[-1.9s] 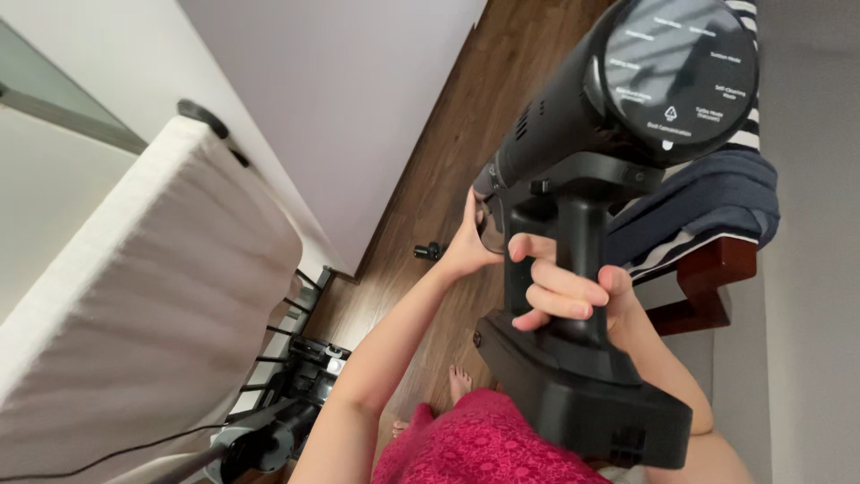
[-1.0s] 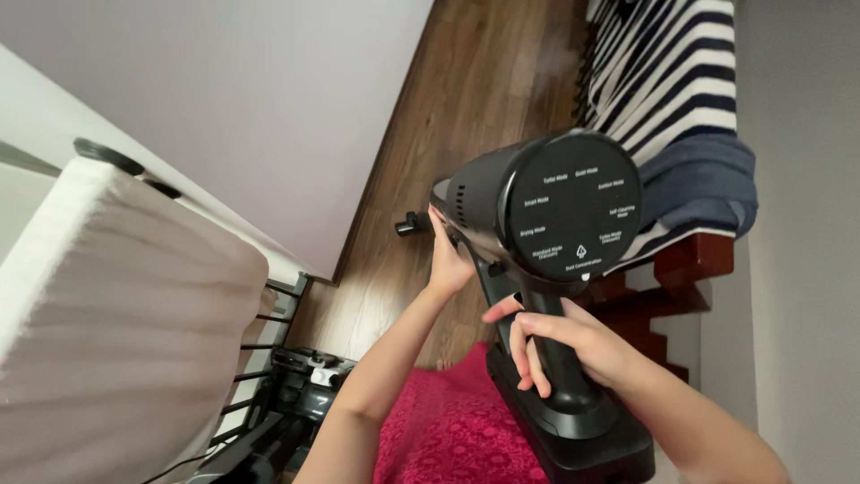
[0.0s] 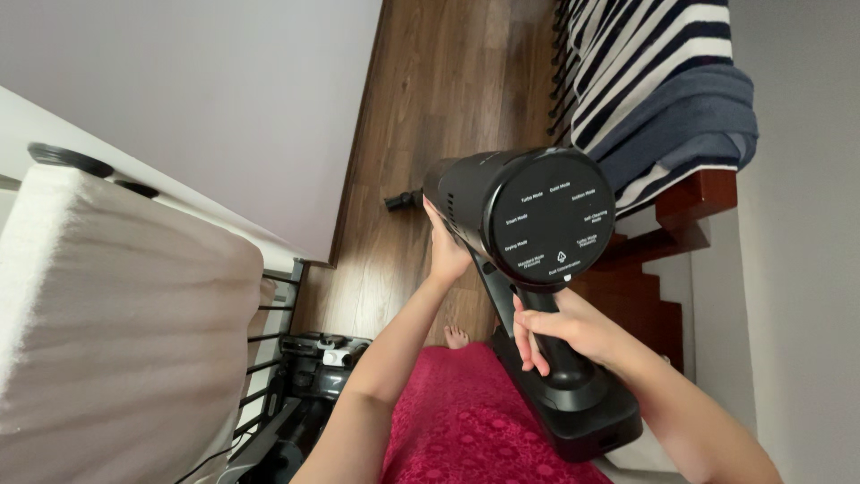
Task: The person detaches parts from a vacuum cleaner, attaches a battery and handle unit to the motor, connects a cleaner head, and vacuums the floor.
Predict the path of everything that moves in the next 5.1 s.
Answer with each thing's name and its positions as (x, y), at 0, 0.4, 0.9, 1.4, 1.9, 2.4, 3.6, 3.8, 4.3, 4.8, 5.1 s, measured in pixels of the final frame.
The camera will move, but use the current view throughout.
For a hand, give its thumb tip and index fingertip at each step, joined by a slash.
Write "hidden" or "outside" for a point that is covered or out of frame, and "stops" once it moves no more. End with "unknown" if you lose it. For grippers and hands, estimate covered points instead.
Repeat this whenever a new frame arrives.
black cordless stick vacuum cleaner: (508, 226) (504, 225) (489, 222) (485, 229) (489, 227) (502, 228) (508, 228) (510, 223) (505, 228) stops
left hand: (487, 231)/(421, 190) (488, 243)/(419, 203) (473, 249)/(414, 211) (472, 258)/(415, 218) (477, 260)/(417, 220) (474, 280)/(431, 215) (486, 284)/(447, 216) (481, 278)/(453, 218) (481, 262)/(448, 213) (476, 257)/(444, 212) (475, 257)/(444, 211)
right hand: (521, 318)/(522, 319) (519, 317)/(517, 312) (496, 310)/(495, 315) (488, 311)/(488, 321) (492, 305)/(492, 289) (515, 283)/(498, 287) (513, 305)/(518, 310) (534, 295)/(539, 302) (539, 270)/(546, 251) (542, 257)/(553, 240) (539, 260)/(551, 244)

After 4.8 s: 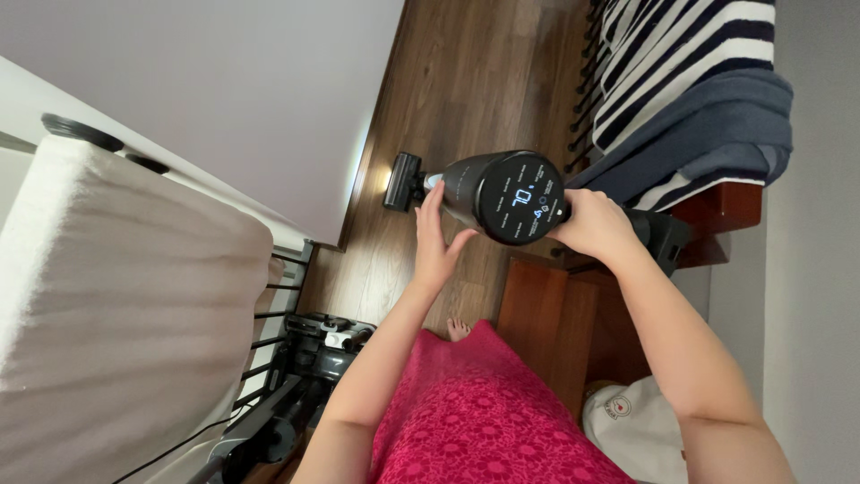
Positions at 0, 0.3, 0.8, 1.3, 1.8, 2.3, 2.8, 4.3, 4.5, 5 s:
black cordless stick vacuum cleaner: (500, 198) (499, 198) (500, 199) (497, 207) (500, 220) (507, 219) (522, 236) (478, 182) (477, 185) (485, 189)
left hand: (474, 231)/(440, 185) (473, 231)/(440, 184) (473, 230)/(442, 182) (472, 238)/(439, 190) (474, 247)/(444, 197) (478, 248)/(449, 196) (477, 254)/(465, 195) (452, 212)/(423, 161) (454, 220)/(421, 167) (467, 226)/(431, 173)
right hand: (540, 232)/(554, 213) (538, 234)/(552, 217) (538, 236)/(552, 217) (545, 242)/(551, 224) (554, 251)/(556, 234) (557, 256)/(564, 235) (547, 288)/(556, 278) (490, 230)/(503, 204) (505, 229)/(515, 205) (519, 225)/(522, 201)

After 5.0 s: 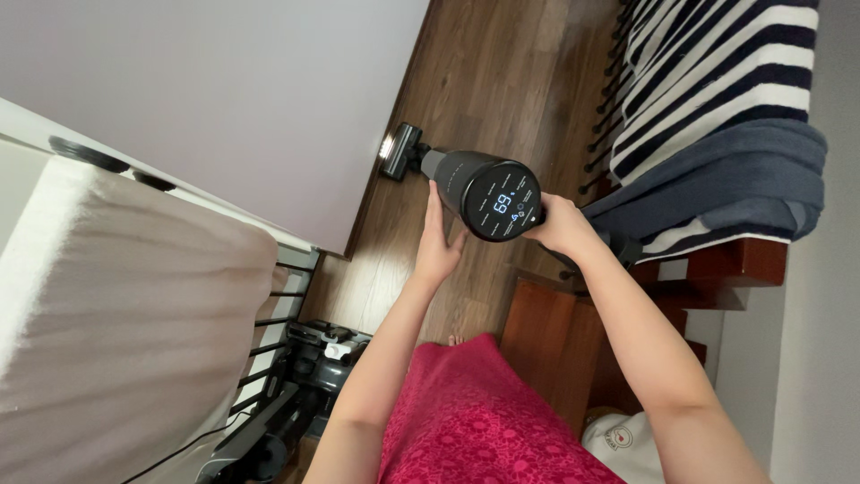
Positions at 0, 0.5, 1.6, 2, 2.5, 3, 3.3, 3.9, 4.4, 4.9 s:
black cordless stick vacuum cleaner: (486, 195) (485, 198) (502, 198) (503, 200) (500, 192) (506, 191) (507, 190) (507, 193) (475, 201) (450, 207)
left hand: (468, 233)/(431, 180) (473, 239)/(431, 185) (473, 240)/(443, 180) (474, 243)/(447, 188) (479, 229)/(449, 183) (485, 227)/(457, 183) (489, 229)/(461, 184) (508, 247)/(496, 227) (484, 244)/(461, 223) (462, 252)/(446, 235)
right hand: (522, 232)/(526, 207) (527, 232)/(530, 209) (515, 251)/(525, 238) (503, 250)/(518, 239) (496, 242)/(512, 229) (496, 244)/(504, 235) (492, 243)/(499, 236) (486, 243)/(495, 226) (469, 260)/(477, 226) (491, 210)/(460, 212)

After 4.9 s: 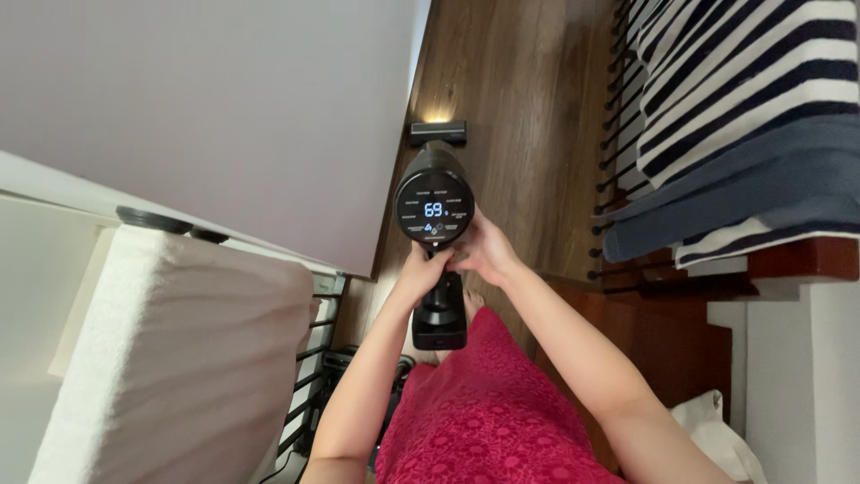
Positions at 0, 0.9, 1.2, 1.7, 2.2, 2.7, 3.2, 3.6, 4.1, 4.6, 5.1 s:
black cordless stick vacuum cleaner: (435, 204) (426, 201) (423, 204) (430, 201) (431, 199) (439, 199) (448, 197) (453, 196) (459, 198) (461, 196) (468, 199)
left hand: (451, 248)/(436, 233) (440, 245)/(424, 230) (437, 249)/(422, 233) (442, 246)/(422, 227) (443, 243)/(429, 226) (453, 244)/(433, 227) (461, 237)/(438, 221) (466, 239)/(449, 217) (473, 242)/(462, 224) (475, 239)/(460, 221) (481, 242)/(474, 225)
right hand: (473, 203)/(446, 209) (467, 185)/(435, 198) (462, 186)/(430, 200) (466, 185)/(433, 199) (468, 181)/(435, 196) (475, 182)/(440, 196) (482, 178)/(447, 193) (486, 177)/(452, 190) (493, 178)/(458, 193) (495, 175)/(461, 189) (504, 180)/(469, 193)

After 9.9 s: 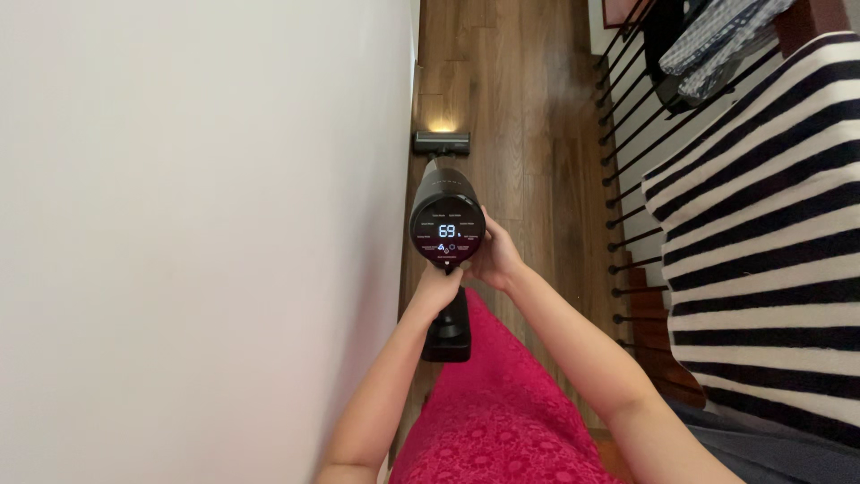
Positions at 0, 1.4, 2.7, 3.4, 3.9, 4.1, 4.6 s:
black cordless stick vacuum cleaner: (447, 221) (453, 222) (460, 229) (463, 235) (458, 240) (458, 240) (452, 245)
left hand: (457, 268)/(451, 248) (466, 268)/(460, 248) (472, 275)/(474, 258) (476, 283)/(475, 264) (471, 286)/(471, 265) (471, 289)/(472, 270) (466, 291)/(468, 272)
right hand: (484, 207)/(451, 218) (490, 207)/(458, 218) (497, 214)/(466, 223) (502, 221)/(471, 230) (496, 224)/(465, 233) (497, 226)/(466, 233) (489, 230)/(456, 239)

